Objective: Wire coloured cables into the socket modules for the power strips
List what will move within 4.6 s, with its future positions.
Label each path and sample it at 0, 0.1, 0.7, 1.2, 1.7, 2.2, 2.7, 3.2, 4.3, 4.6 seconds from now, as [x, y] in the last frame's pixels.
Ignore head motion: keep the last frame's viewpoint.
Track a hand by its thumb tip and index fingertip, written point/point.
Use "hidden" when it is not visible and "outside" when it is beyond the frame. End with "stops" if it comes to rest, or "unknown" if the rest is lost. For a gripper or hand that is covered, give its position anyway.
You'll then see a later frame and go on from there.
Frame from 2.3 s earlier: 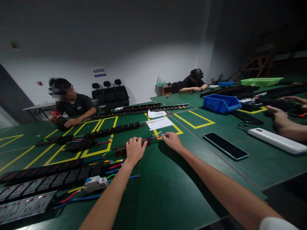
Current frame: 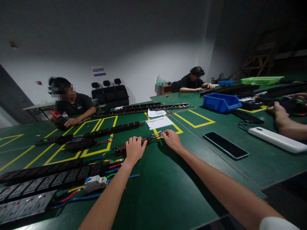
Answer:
right hand: [163, 133]/[163, 135] [163, 133]/[163, 134] [164, 131]/[163, 132] [163, 132]/[163, 133] [155, 133]/[162, 136] [155, 134]/[161, 133] [155, 133]/[161, 134] [160, 132]/[161, 136] stops

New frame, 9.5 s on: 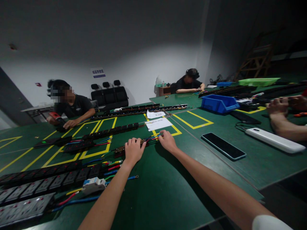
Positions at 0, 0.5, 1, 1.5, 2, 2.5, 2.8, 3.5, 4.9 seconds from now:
right hand: [160, 136]/[160, 133] [160, 136]/[160, 133] [160, 136]/[160, 133] [160, 136]/[160, 133] [161, 136]/[160, 131] [161, 136]/[160, 133] [160, 136]/[159, 133] [160, 136]/[158, 129] [154, 138]/[154, 133]

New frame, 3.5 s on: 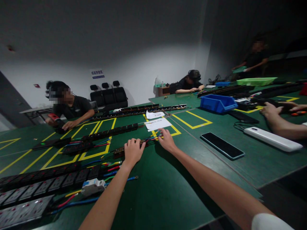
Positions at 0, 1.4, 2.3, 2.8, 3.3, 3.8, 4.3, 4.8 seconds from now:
right hand: [160, 136]/[158, 130] [153, 138]/[153, 133] [156, 135]/[158, 134] stops

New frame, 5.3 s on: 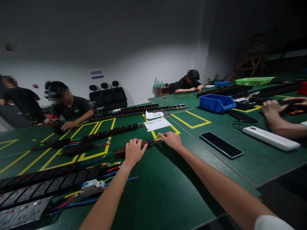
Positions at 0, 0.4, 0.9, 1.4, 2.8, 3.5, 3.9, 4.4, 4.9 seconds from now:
right hand: [159, 133]/[165, 141] [157, 136]/[163, 139] [156, 136]/[161, 137] [156, 137]/[161, 137] [156, 137]/[159, 139] [168, 128]/[168, 132] [163, 133]/[162, 135] [163, 134]/[162, 136] [165, 131]/[165, 132]

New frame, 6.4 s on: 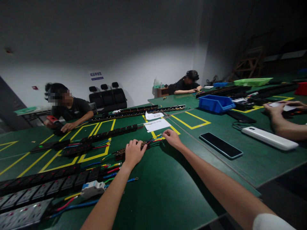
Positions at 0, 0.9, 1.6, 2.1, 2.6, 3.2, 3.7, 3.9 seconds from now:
right hand: [164, 134]/[163, 135] [164, 135]/[163, 136] [164, 135]/[163, 136] [164, 135]/[163, 136] [163, 135]/[163, 136] [157, 138]/[164, 143] [158, 137]/[162, 141] [157, 141]/[162, 141]

